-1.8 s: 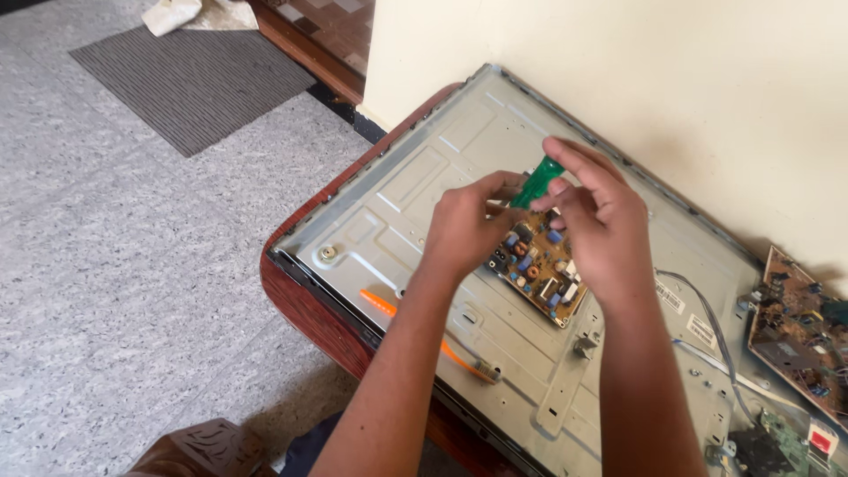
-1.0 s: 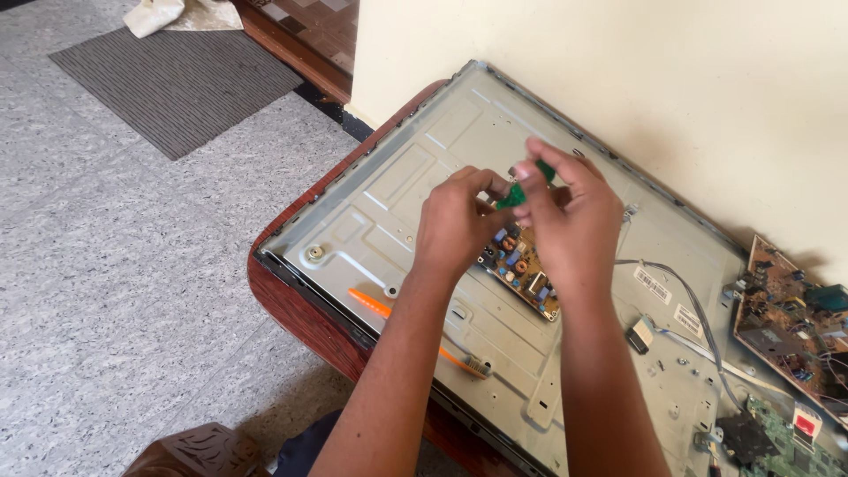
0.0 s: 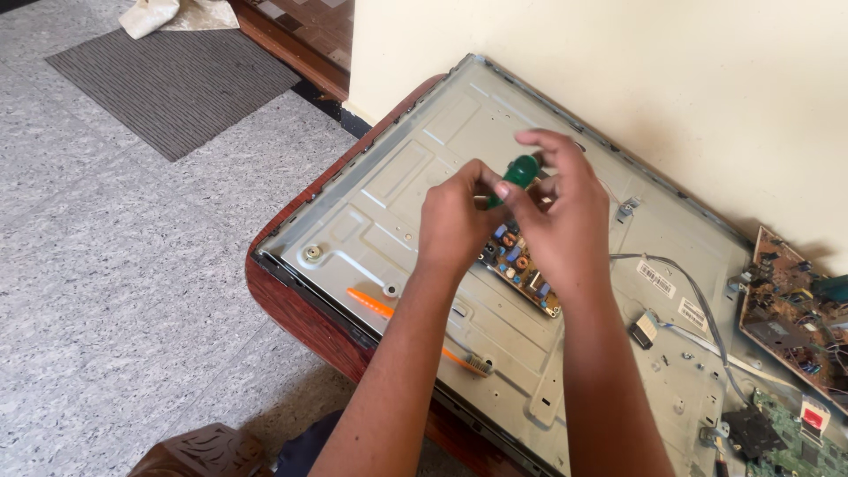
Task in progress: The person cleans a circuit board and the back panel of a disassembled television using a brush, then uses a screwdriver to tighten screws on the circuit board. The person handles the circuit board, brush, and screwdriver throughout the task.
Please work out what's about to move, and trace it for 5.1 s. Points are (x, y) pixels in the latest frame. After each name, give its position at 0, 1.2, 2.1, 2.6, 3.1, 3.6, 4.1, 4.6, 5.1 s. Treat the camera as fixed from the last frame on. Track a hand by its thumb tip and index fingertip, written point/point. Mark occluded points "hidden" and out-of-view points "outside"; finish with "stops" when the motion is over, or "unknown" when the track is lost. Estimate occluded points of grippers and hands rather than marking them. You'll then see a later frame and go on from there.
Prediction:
green-handled screwdriver: (504, 192) (492, 180) (432, 165) (447, 196) (448, 247) (441, 247) (447, 245) (454, 252) (453, 251)
left hand: (514, 204)/(495, 191) (499, 199)/(487, 179) (449, 166)/(450, 160) (463, 205)/(452, 199) (477, 285)/(451, 229) (471, 282)/(446, 223) (479, 261)/(462, 228) (483, 267)/(465, 231) (481, 269)/(468, 235)
right hand: (510, 186)/(530, 142) (484, 161)/(512, 144) (522, 290)/(533, 266) (529, 281)/(538, 257) (525, 287)/(553, 254) (544, 291)/(564, 254) (588, 286)/(585, 269) (561, 316)/(571, 310) (561, 333)/(559, 330)

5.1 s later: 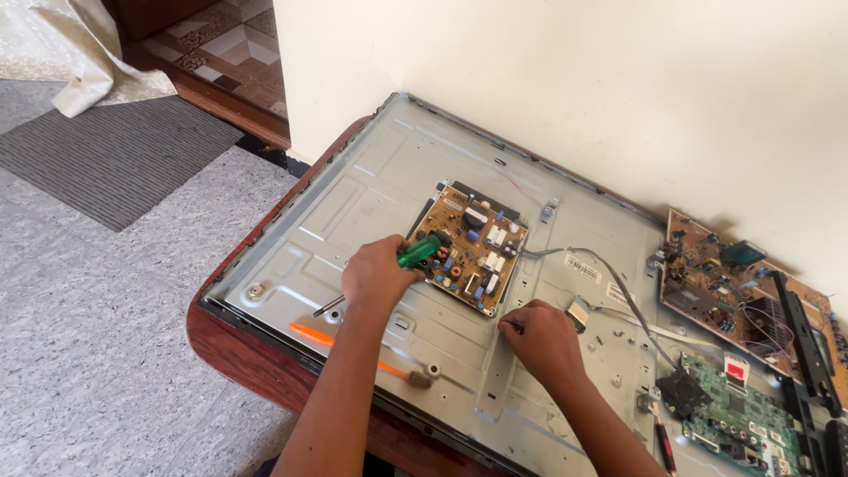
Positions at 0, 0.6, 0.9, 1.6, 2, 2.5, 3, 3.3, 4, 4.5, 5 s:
green-handled screwdriver: (394, 266) (401, 264) (410, 264) (415, 261) (413, 260) (477, 224) (514, 268) (514, 273) (512, 275) (515, 273) (518, 272)
left hand: (422, 279)/(406, 250) (431, 272)/(414, 243) (437, 272)/(420, 243) (430, 269)/(418, 252) (431, 268)/(419, 244) (481, 225)/(485, 198) (493, 302)/(489, 290) stops
right hand: (503, 325)/(503, 323) (509, 273)/(513, 267) (453, 215)/(471, 187) (460, 199)/(455, 181) (461, 195)/(454, 179) (527, 196)/(508, 185) (522, 254)/(517, 224) (520, 258)/(516, 228) (514, 264)/(510, 238) (516, 260)/(515, 231) (514, 257)/(521, 233)

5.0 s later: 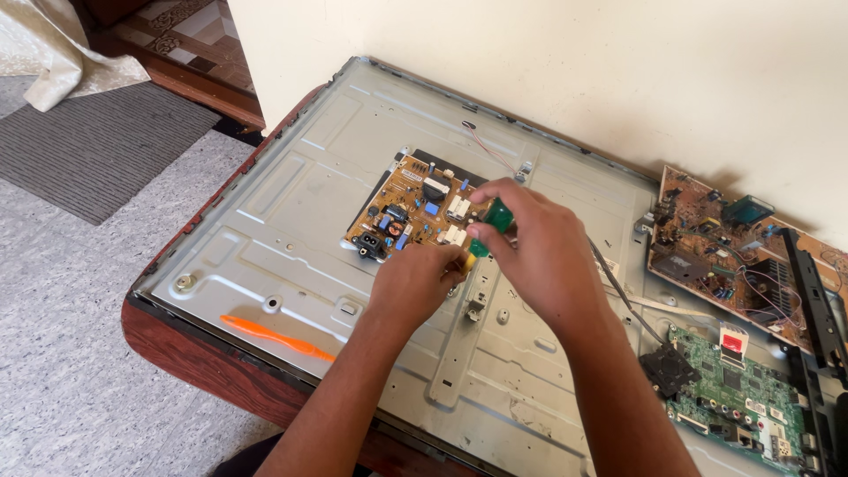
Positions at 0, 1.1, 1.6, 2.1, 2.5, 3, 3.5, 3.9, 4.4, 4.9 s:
green-handled screwdriver: (481, 245) (480, 246) (467, 241) (468, 239) (480, 236) (478, 233) (458, 223) (405, 193) (445, 221) (489, 226)
left hand: (460, 275)/(460, 269) (479, 269)/(461, 251) (484, 261)/(466, 233) (483, 256)/(475, 239) (494, 258)/(488, 223) (490, 256)/(493, 224) (487, 237)/(464, 205) (437, 199)/(414, 191) (470, 237)/(450, 203) (475, 260)/(474, 222)
right hand: (466, 229)/(475, 200) (469, 230)/(469, 198) (452, 228)/(452, 191) (467, 220)/(453, 196) (482, 225)/(462, 190) (502, 222)/(482, 190) (475, 294)/(506, 235) (441, 303)/(472, 244) (482, 256)/(490, 204) (490, 215)/(503, 168)

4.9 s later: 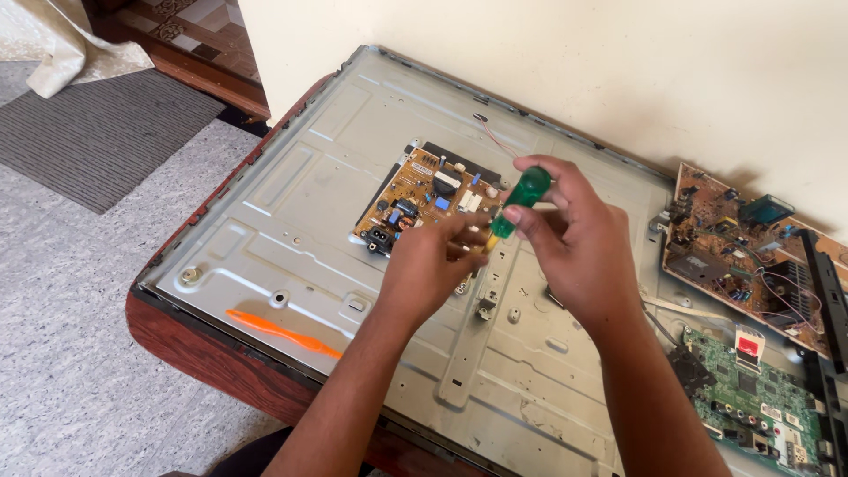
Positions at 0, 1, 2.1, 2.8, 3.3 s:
green-handled screwdriver: (504, 224) (493, 234) (493, 237) (486, 240) (496, 231)
left hand: (488, 258)/(487, 219) (478, 265)/(477, 253) (476, 263)/(477, 255) (495, 267)/(473, 236) (509, 244)/(510, 203)
right hand: (507, 213)/(521, 164) (491, 223)/(504, 180) (491, 225)/(506, 190) (489, 228)/(486, 195) (502, 216)/(491, 182)

